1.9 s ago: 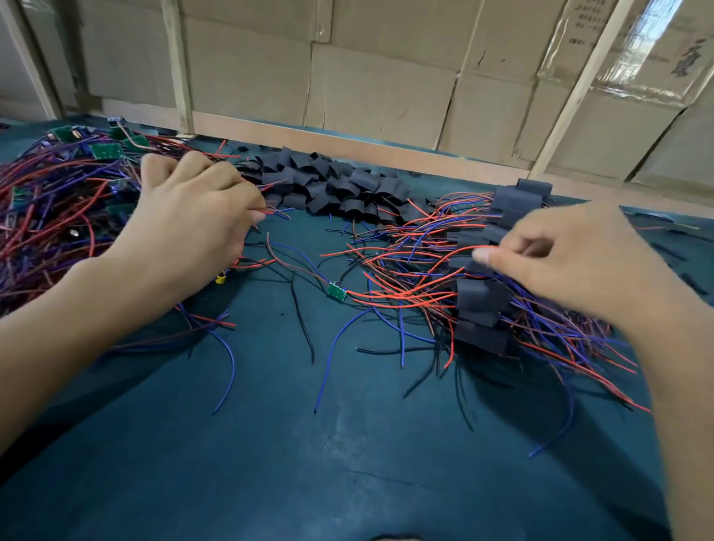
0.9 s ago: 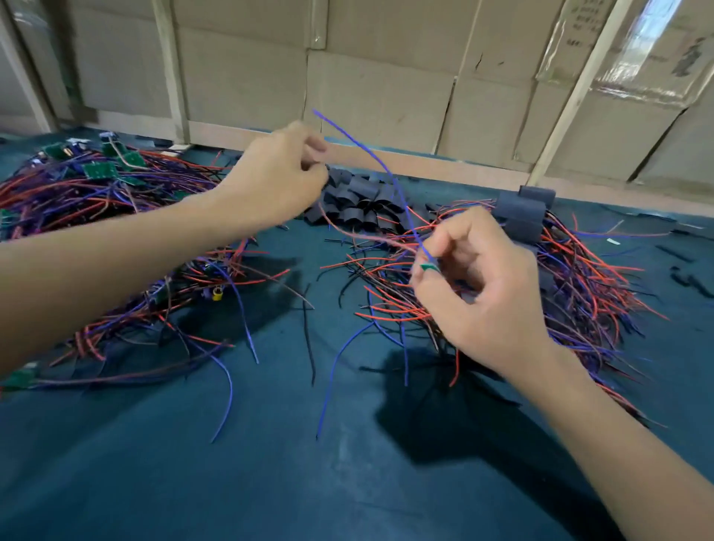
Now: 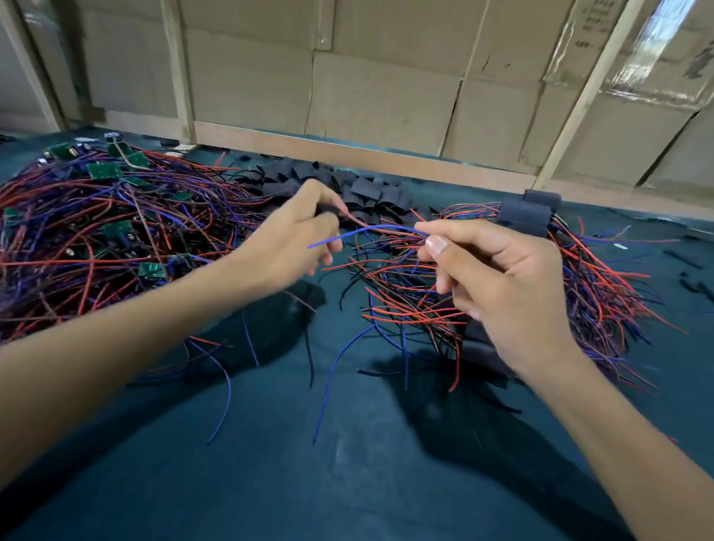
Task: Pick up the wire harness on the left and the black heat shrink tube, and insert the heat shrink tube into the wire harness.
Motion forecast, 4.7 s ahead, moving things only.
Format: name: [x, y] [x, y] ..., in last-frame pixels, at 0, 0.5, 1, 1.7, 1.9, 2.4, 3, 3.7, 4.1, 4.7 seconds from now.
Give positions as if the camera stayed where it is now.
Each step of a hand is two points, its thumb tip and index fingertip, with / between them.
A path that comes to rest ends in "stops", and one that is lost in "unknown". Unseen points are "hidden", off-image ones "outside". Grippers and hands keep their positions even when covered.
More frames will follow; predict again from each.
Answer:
wire harness with green circuit board: [435, 240] [459, 260] [479, 249] [490, 283] [483, 285] [489, 273] [435, 303] [396, 270] [379, 286] [378, 287]
black heat shrink tube: [327, 211] [338, 259] [314, 268] [323, 281] [327, 284] [336, 284] [370, 289] [353, 287] [352, 285] [361, 288]
left hand: [326, 229]/[344, 214] [344, 268]/[350, 222] [342, 272]/[341, 268] [363, 296]/[339, 287] [367, 300]/[342, 293] [364, 301]/[348, 293] [350, 292]/[353, 286] [366, 300]/[366, 229] [371, 302]/[375, 259] [368, 301]/[371, 257]
right hand: [435, 240]/[420, 229] [415, 261]/[413, 240] [431, 247]/[428, 233] [436, 268]/[432, 264] [431, 271]/[426, 267] [435, 267]/[430, 265] [376, 296]/[381, 268] [399, 284]/[396, 258] [397, 290]/[382, 263] [390, 299]/[382, 295]

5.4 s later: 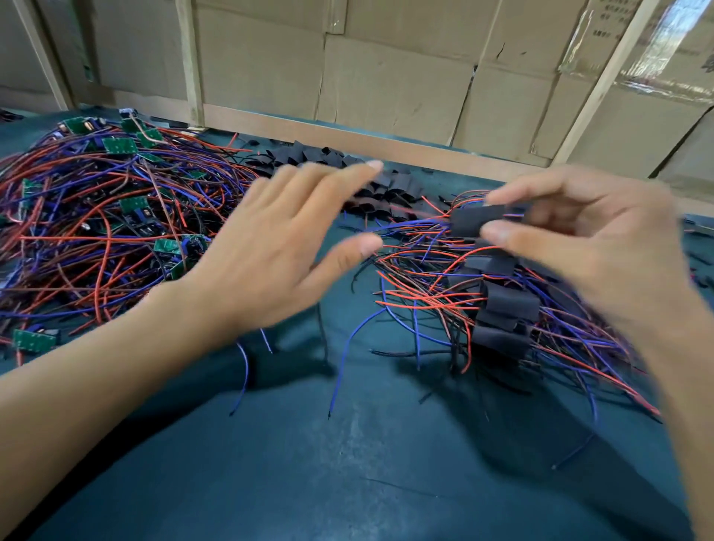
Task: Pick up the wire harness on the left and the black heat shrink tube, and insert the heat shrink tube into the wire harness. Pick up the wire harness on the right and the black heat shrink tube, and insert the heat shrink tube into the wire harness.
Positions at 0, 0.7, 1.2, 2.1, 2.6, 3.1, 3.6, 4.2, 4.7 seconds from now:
wire harness with green circuit board: [477, 221] [464, 234] hidden hidden hidden hidden hidden hidden hidden
black heat shrink tube: [477, 221] [471, 234] hidden hidden hidden hidden hidden hidden hidden
wire harness with green circuit board: hidden [276, 259] [376, 266] [392, 348] [385, 349] [464, 226] [472, 221] [509, 255] [517, 248]
left hand: [369, 234]/[361, 159] [267, 243]/[270, 247] [364, 261]/[359, 259] [334, 279]/[314, 284] [323, 276]/[316, 278] [315, 258]/[312, 259] [295, 200]/[316, 189] [342, 197]/[333, 195] [350, 242]/[319, 243]
right hand: [486, 227]/[491, 200] [476, 235]/[479, 247] [387, 271]/[381, 266] [442, 244]/[438, 223] [386, 364]/[379, 348] [468, 234]/[456, 241] [482, 206]/[462, 242] [452, 233]/[442, 251] [471, 224]/[449, 236]

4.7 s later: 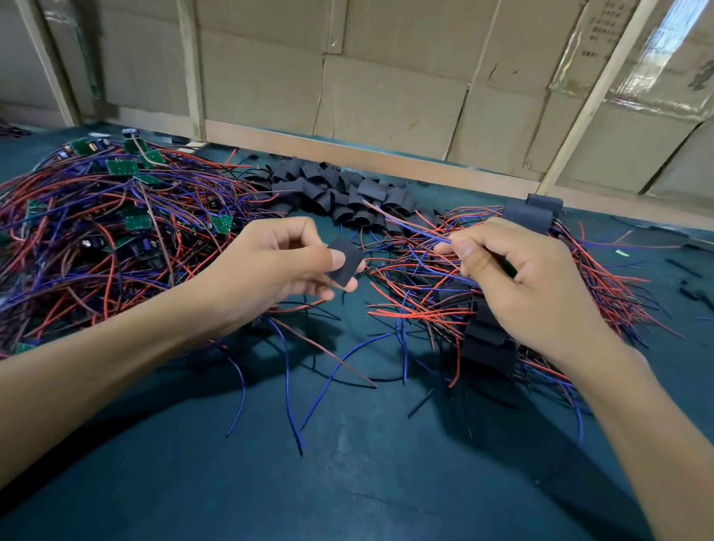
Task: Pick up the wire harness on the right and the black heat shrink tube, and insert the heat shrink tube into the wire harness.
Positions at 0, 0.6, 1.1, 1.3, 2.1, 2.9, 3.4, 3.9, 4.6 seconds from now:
wire harness with green circuit board: [504, 265] [493, 281] [503, 294] [504, 296] [423, 282] [426, 261] [394, 270] [373, 277] [374, 292]
black heat shrink tube: [345, 260] [348, 280] [346, 278] [344, 277] [337, 279] [340, 279] [341, 279] [348, 275] [359, 290]
left hand: [342, 259]/[311, 261] [354, 302]/[315, 289] [359, 296]/[319, 286] [363, 303]/[318, 282] [364, 301]/[352, 268] [337, 262]/[348, 224] [351, 295]/[356, 234] [357, 292]/[359, 244] [360, 298]/[372, 253]
right hand: [459, 242]/[439, 253] [456, 236]/[498, 280] [447, 248]/[499, 284] [450, 247]/[502, 285] [413, 269]/[433, 315] [420, 277]/[391, 244] [397, 278]/[411, 269] [392, 291]/[383, 267] [387, 298]/[395, 284]

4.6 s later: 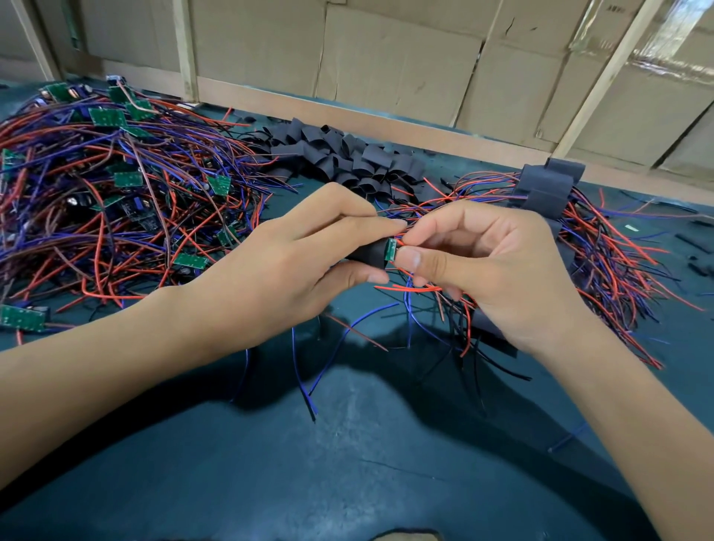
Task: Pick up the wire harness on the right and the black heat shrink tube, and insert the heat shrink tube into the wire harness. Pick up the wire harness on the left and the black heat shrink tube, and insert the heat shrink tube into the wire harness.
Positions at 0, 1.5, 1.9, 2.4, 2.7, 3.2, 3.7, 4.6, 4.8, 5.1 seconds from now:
wire harness with green circuit board: [390, 253] [378, 253] [381, 255] [385, 263] [415, 234] [502, 252] [511, 272] hidden hidden hidden
black heat shrink tube: [371, 253] [370, 247] [374, 255] [382, 263] [415, 234] [502, 252] [511, 272] hidden hidden hidden
wire harness with green circuit board: [307, 326] [307, 326] [307, 326] [307, 326] [307, 326] [307, 326] [255, 278] [382, 250] [389, 250] [428, 218]
left hand: [372, 263]/[386, 214] [356, 259]/[384, 212] [367, 266]/[389, 216] [383, 274]/[399, 226] [369, 258]/[388, 197] [301, 237]/[295, 231] [251, 290]/[280, 284] [381, 247]/[386, 263] [379, 248]/[399, 248] [357, 227]/[368, 249]
right hand: [404, 260]/[413, 246] [382, 248]/[385, 245] [391, 257]/[409, 243] [399, 255]/[419, 239] [429, 241]/[441, 217] [516, 255]/[522, 248] [547, 239]/[556, 233] [370, 297]/[370, 208] [374, 283]/[374, 237] [435, 218]/[420, 216]

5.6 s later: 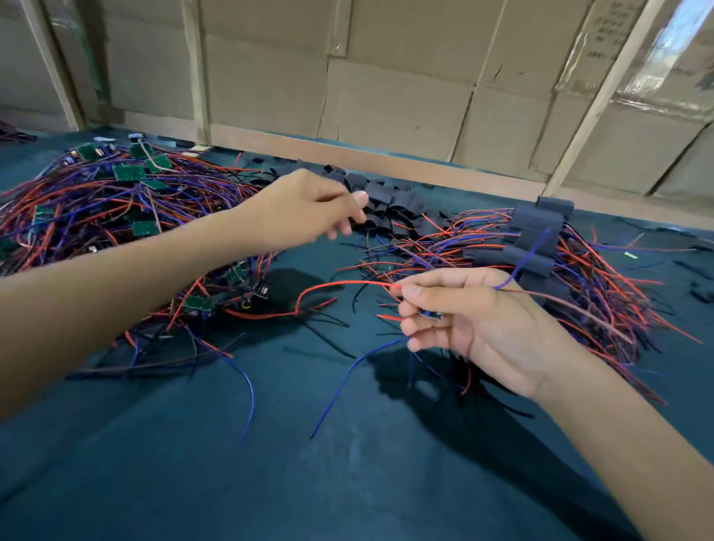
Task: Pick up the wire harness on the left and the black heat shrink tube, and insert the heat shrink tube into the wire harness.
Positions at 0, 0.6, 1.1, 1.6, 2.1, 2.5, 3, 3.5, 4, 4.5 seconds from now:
wire harness with green circuit board: [430, 309] [490, 281] [502, 278] [512, 273] [541, 263] [510, 280] [447, 281] [420, 269] [408, 278] [414, 275]
black heat shrink tube: hidden hidden hidden hidden [374, 261] [371, 275] [353, 251] [351, 256] [382, 278] [396, 273]
left hand: [363, 196]/[362, 225] [327, 217]/[351, 218] [337, 219]/[323, 223] [347, 236]/[332, 226] [384, 282]/[386, 265] [382, 293]/[381, 281] [355, 258]/[357, 251] [346, 270]/[350, 234] [369, 287]/[385, 250] [393, 288]/[400, 241]
right hand: [410, 302]/[389, 298] [446, 247]/[442, 253] [460, 240]/[456, 246] [475, 234]/[469, 240] [494, 225]/[520, 243] [452, 261]/[469, 268] [444, 275]/[443, 239] [442, 280]/[432, 265] [424, 276]/[429, 262] [435, 272]/[439, 242]

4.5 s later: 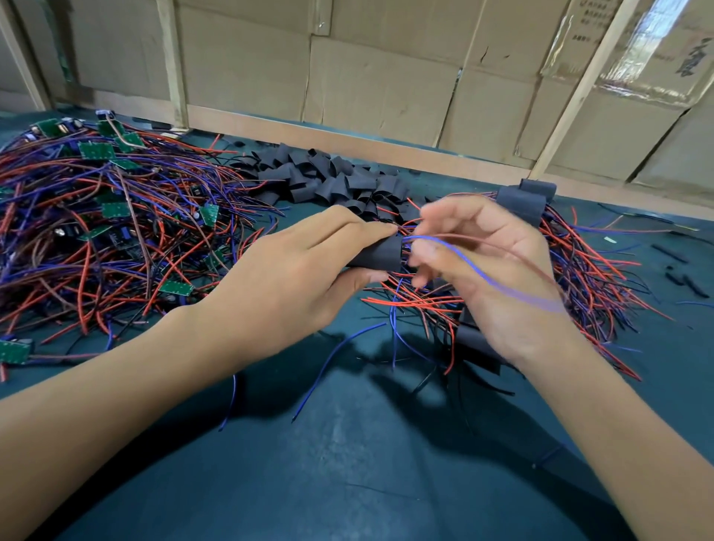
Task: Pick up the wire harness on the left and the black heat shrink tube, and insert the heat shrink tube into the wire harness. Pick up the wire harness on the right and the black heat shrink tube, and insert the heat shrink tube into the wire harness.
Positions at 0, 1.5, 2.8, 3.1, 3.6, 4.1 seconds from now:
wire harness with green circuit board: [396, 253] [506, 258] hidden hidden hidden hidden
black heat shrink tube: [378, 253] [506, 258] hidden hidden hidden hidden
wire harness with green circuit board: hidden [243, 295] [354, 257] [367, 266] [350, 268] [381, 265]
left hand: [375, 268]/[382, 221] [252, 240]/[221, 226] [354, 258]/[353, 252] [383, 281]/[396, 238] [373, 282]/[367, 262] [369, 283]/[369, 282]
right hand: [417, 251]/[422, 222] [519, 251]/[523, 254] [428, 246]/[436, 258] [410, 263]/[399, 251] [420, 233]/[397, 236] [369, 279]/[364, 236]

